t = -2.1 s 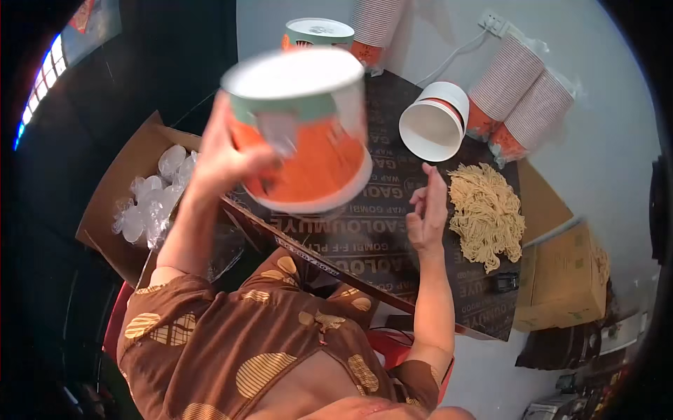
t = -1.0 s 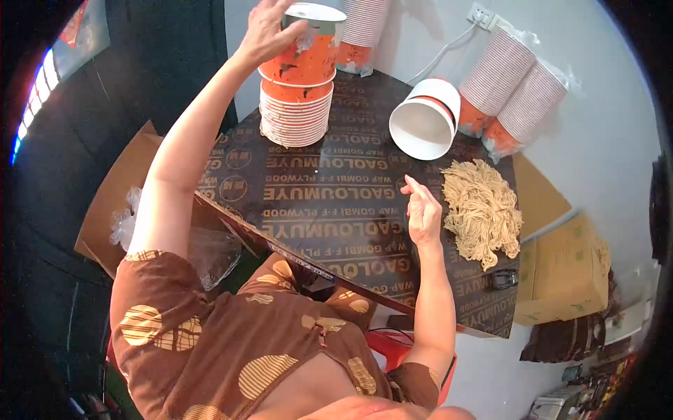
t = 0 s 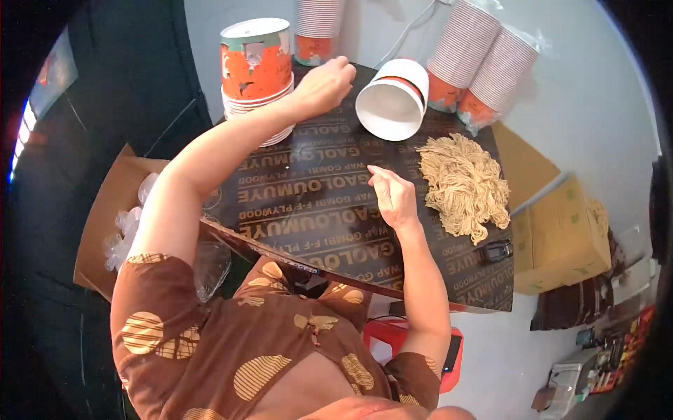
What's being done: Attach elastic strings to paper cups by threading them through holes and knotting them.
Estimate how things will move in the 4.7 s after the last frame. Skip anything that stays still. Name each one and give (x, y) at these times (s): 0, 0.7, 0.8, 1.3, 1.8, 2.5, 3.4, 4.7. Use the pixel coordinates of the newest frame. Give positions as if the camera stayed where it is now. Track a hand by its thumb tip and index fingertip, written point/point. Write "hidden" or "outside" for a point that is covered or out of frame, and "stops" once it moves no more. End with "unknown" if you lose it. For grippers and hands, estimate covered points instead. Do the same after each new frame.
orange printed paper cup: (390, 107) (390, 107) (387, 110) (383, 111) (372, 112) (344, 132) (348, 141) (343, 140)
left hand: (350, 86)/(347, 77) (378, 81)/(379, 78) (378, 81)/(379, 76) (375, 88)/(381, 81) (371, 81)/(381, 71) (332, 98)/(318, 101) (346, 129)/(342, 102) (336, 135)/(334, 104)
right hand: (376, 175)/(373, 166) (380, 173)/(376, 172) (379, 173)/(375, 172) (398, 165)/(396, 166) (408, 160)/(408, 168) (457, 187)/(455, 185) (451, 179)/(450, 183) (455, 183)/(455, 182)

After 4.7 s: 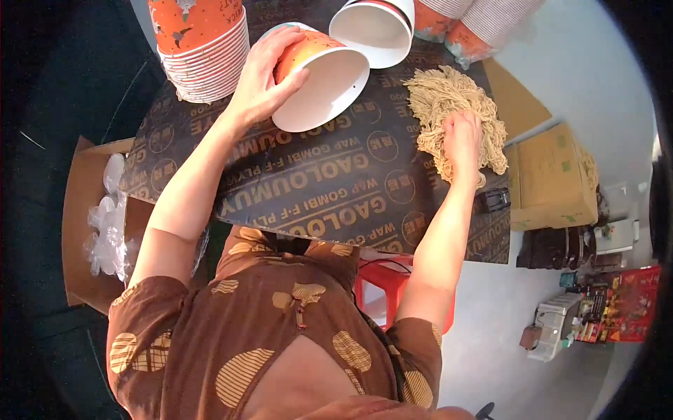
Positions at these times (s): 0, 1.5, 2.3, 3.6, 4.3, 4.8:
orange printed paper cup: (316, 79) (316, 75) (321, 70) (342, 66) (343, 67) (338, 60)
beige elastic string: hidden hidden (400, 118) (389, 119) (389, 124) (385, 126)
left hand: (306, 73)/(301, 36) (291, 69)/(300, 36) (332, 123)/(331, 107) (340, 115)/(333, 115) (339, 114)/(323, 117) (346, 108)/(339, 130)
right hand: (449, 122)/(449, 121) (447, 115)/(447, 113) (405, 112)/(403, 120) (369, 112)/(370, 116) (364, 117)/(362, 119) (355, 124)/(358, 122)

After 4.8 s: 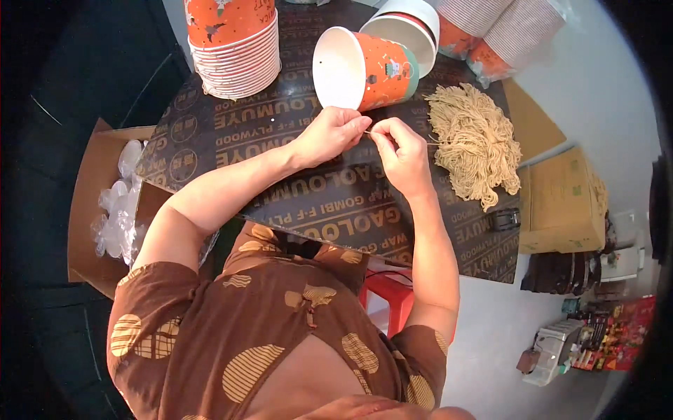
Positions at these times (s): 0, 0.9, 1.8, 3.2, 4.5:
orange printed paper cup: (365, 70) (361, 62) (366, 85) (361, 85) (341, 90)
beige elastic string: (405, 139) (407, 134) (411, 136) (424, 141) hidden
left hand: (369, 117)/(360, 139) (352, 105)/(339, 86) (362, 137)/(351, 133) (368, 145)/(366, 136) (366, 107)/(370, 120)
right hand: (376, 134)/(380, 132) (383, 126)/(384, 129) (389, 125)/(393, 129) (388, 123)/(390, 120) (385, 121)/(393, 134)

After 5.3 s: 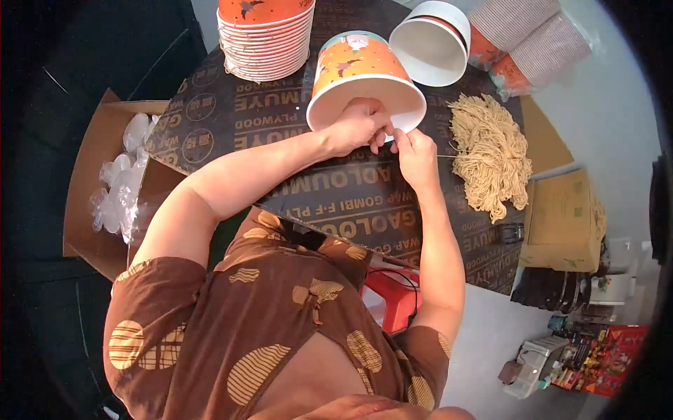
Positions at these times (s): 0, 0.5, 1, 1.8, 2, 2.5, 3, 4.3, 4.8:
beige elastic string: (442, 156) (409, 145) (397, 213) (364, 212) (366, 211) (365, 211) (366, 211) (364, 209) (368, 204)
left hand: (392, 116)/(392, 127) (398, 141)/(391, 144) (396, 134)/(390, 140) (395, 135)/(391, 140) (393, 133)/(391, 138) (386, 137)/(387, 136) (389, 130)/(390, 125) (388, 130)/(389, 131) (379, 119)/(378, 119)
right hand: (399, 130)/(397, 140) (412, 137)/(409, 141) (412, 185)/(404, 194) (398, 139)/(402, 141) (395, 142)/(402, 143) (401, 132)/(400, 127) (396, 135)/(400, 118) (394, 135)/(396, 132) (393, 145)/(397, 144)

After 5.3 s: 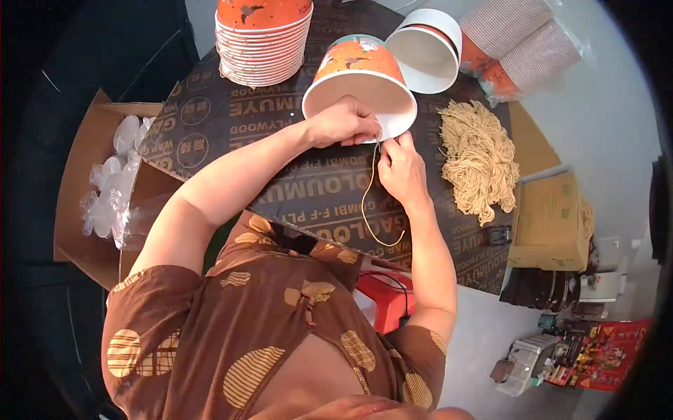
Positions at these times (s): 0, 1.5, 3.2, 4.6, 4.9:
beige elastic string: (364, 202) (418, 171) (397, 198) (396, 186) (400, 186)
right hand: (386, 155)/(387, 149) (428, 158)/(432, 162) (383, 141)/(379, 142) (379, 143)/(384, 140) (382, 138)/(385, 138)

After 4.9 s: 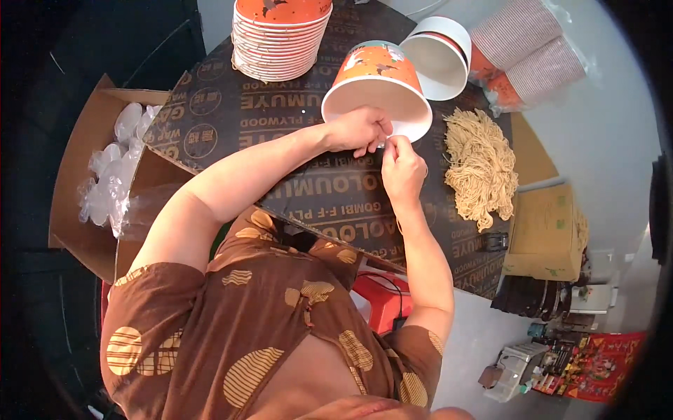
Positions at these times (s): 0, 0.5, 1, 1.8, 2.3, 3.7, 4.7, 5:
orange printed paper cup: (376, 90) (377, 91) (375, 91) (376, 92) (380, 92) (375, 91) (389, 99) (405, 86)
beige elastic string: (404, 189) (421, 177) (423, 177) (422, 178) (422, 179) (419, 178) (406, 184) (404, 183)
left hand: (378, 135)/(386, 135) (375, 141)/(373, 142) (379, 142)/(374, 143) (379, 140)/(376, 141) (376, 143)/(374, 146) (371, 127)/(367, 135) (404, 72)/(401, 66) (381, 54)/(373, 51)
right hand: (389, 141)/(392, 142) (388, 141)/(392, 143) (388, 142)/(390, 141) (385, 143)/(385, 145) (388, 141)/(385, 146) (378, 154)/(379, 156) (416, 140)/(415, 144) (416, 135)/(407, 138)

